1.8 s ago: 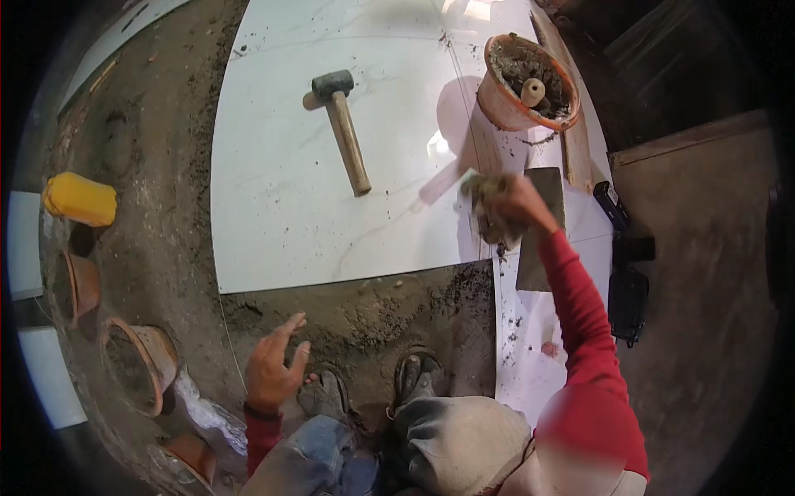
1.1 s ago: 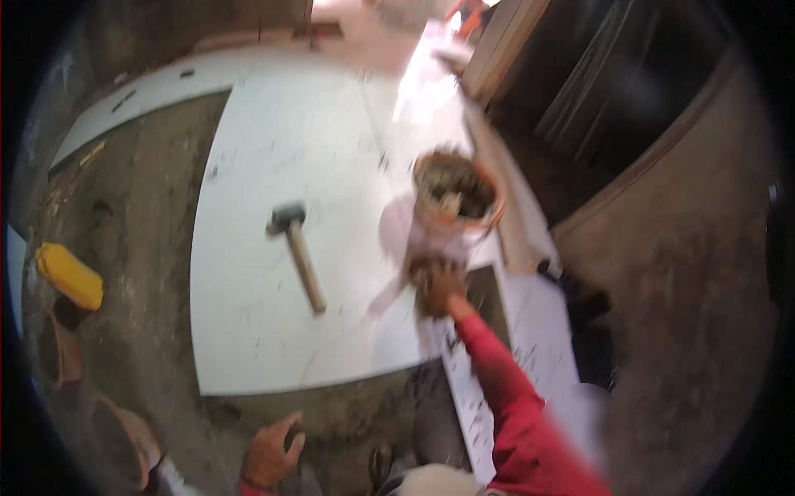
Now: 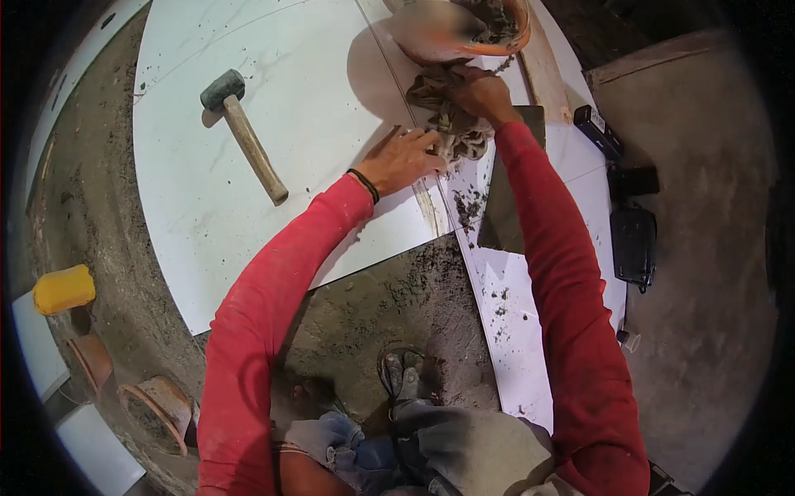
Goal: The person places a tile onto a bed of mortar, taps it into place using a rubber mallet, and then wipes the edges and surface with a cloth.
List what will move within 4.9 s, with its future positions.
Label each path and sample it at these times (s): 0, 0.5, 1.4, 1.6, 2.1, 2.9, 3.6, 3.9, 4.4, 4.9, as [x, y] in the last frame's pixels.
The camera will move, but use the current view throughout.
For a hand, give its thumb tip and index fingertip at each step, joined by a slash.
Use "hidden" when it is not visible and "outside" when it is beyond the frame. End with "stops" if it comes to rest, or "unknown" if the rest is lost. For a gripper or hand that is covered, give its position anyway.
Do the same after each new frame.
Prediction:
dirty olive-brown cloth: [450, 112] [446, 136] [375, 132] [399, 231] [633, 218] [367, 168] [459, 217] [467, 216] [485, 324] [464, 220]
left hand: [431, 172]/[436, 168] [429, 163]/[432, 154] [273, 240]/[267, 210] [282, 250]/[279, 225] [173, 269]/[187, 230] [332, 286]/[320, 256] [282, 343]/[279, 328] [300, 338]/[299, 321] [293, 348]/[294, 329] [296, 351]/[295, 332]
right hand: [446, 92]/[449, 70] [446, 141]/[457, 111] [375, 131]/[378, 107] [414, 216]/[413, 190] [573, 234]/[591, 158] [357, 170]/[353, 147] [462, 220]/[455, 194] [469, 221]/[454, 203] [494, 274]/[481, 263] [465, 207]/[458, 193]

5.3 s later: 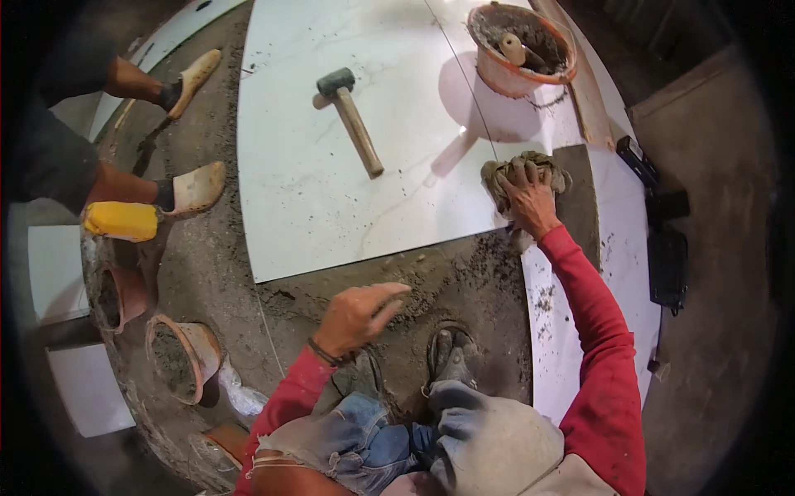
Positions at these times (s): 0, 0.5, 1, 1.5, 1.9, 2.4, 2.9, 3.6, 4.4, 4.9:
dirty olive-brown cloth: [517, 182] [522, 206] [615, 424] [523, 419] [523, 419] [523, 419] [566, 402] [530, 200] [468, 119] [499, 202]
clear plastic cup of red tile spacers: [595, 322] [595, 322] [595, 322] [592, 320] [480, 281] [273, 155] [263, 133] [286, 131] stops
left hand: [398, 306]/[405, 288] [387, 315]/[386, 310] [404, 306]/[414, 283] [387, 310]/[390, 285] [425, 293]/[411, 244] [305, 158]/[284, 151] [276, 140]/[256, 135] [330, 260]/[321, 241] [335, 303]/[329, 281] [340, 292]/[336, 268]
right hand: [511, 200]/[503, 179] [525, 207]/[524, 193] [587, 419]/[585, 406] [588, 317]/[593, 320] [491, 280]/[490, 278] [381, 222]/[380, 210] [584, 374]/[605, 373] [533, 199]/[533, 173] [456, 123]/[468, 102] [502, 217]/[498, 191]

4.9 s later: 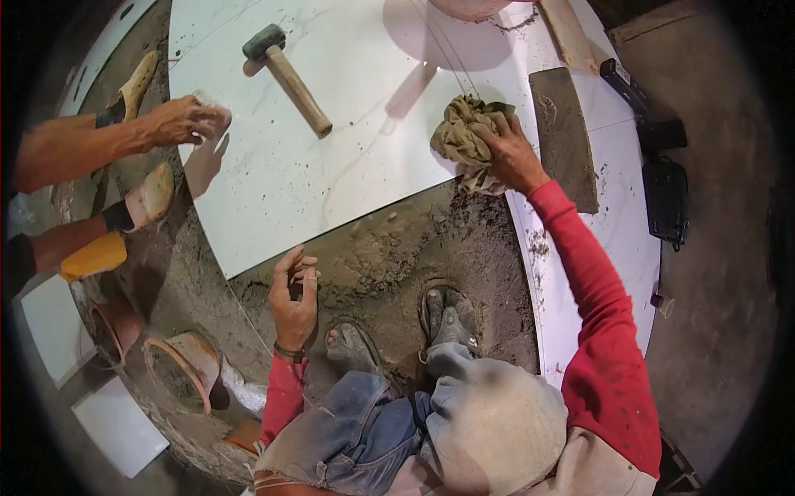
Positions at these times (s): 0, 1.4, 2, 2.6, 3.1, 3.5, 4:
dirty olive-brown cloth: [470, 139] [185, 246] [429, 61] [303, 6] [249, 10] [235, 140] [364, 47]
rubber mallet with wooden handle: [288, 78] [288, 78] [288, 78] [269, 76] [281, 122] [267, 54] [297, 51]
left hand: [309, 273]/[299, 248] [295, 322]/[288, 303] [225, 181]/[200, 176] [231, 94]/[203, 109] [265, 162]/[252, 169] [244, 102]/[227, 115] [283, 88]/[267, 81]
right hand: [477, 152]/[468, 124] [253, 202]/[231, 199] [441, 87]/[443, 53] [346, 22]/outside [303, 21]/outside [296, 171]/[266, 143] [376, 80]/[389, 45]

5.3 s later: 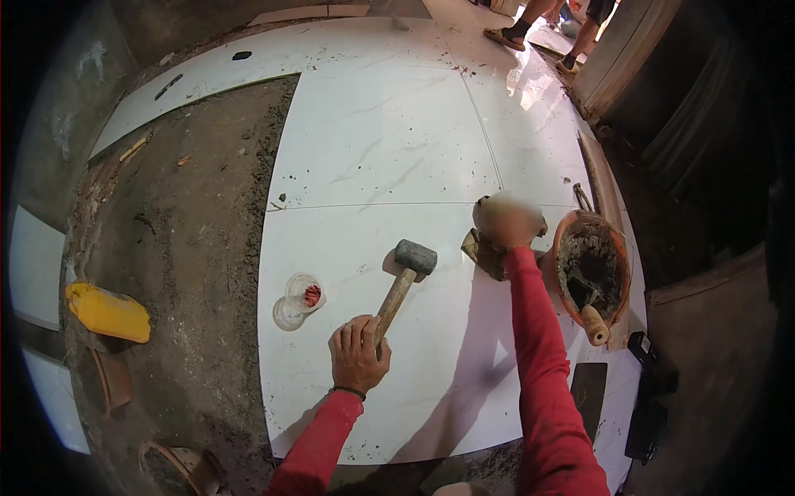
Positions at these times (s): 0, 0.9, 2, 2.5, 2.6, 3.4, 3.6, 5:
dirty olive-brown cloth: [497, 236] [490, 250] [520, 188] [516, 195] [520, 200] [563, 215] stops
right hand: [499, 221]/[513, 206] [488, 233]/[508, 218] [506, 181]/[519, 165] [498, 191]/[509, 189] [496, 195]/[507, 191] [524, 203]/[531, 201] [512, 208]/[521, 206] [539, 192]/[545, 196]

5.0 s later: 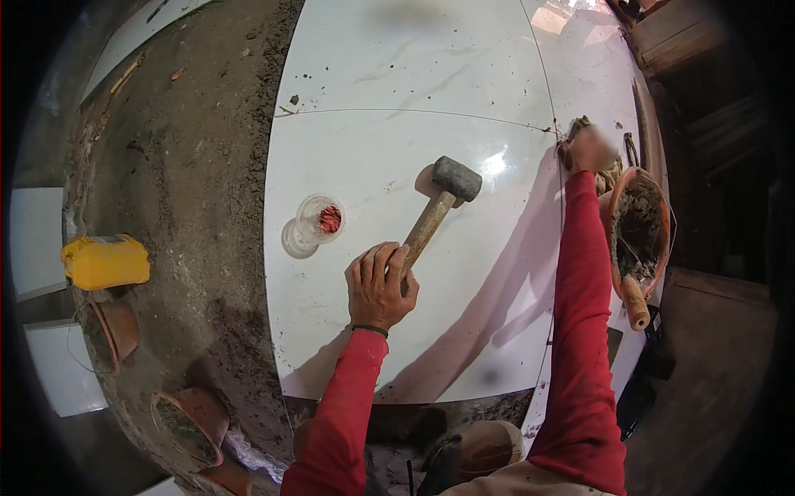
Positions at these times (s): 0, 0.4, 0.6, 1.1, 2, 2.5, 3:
dirty olive-brown cloth: [594, 156] [607, 155] [581, 153] [582, 164] [585, 159] [578, 172] [557, 161]
right hand: [577, 127]/[582, 133] [566, 123]/[568, 122] [552, 130]/[555, 129] [566, 152]/[569, 142] [550, 150]/[552, 126] [585, 163]/[595, 153] [512, 146]/[526, 132]

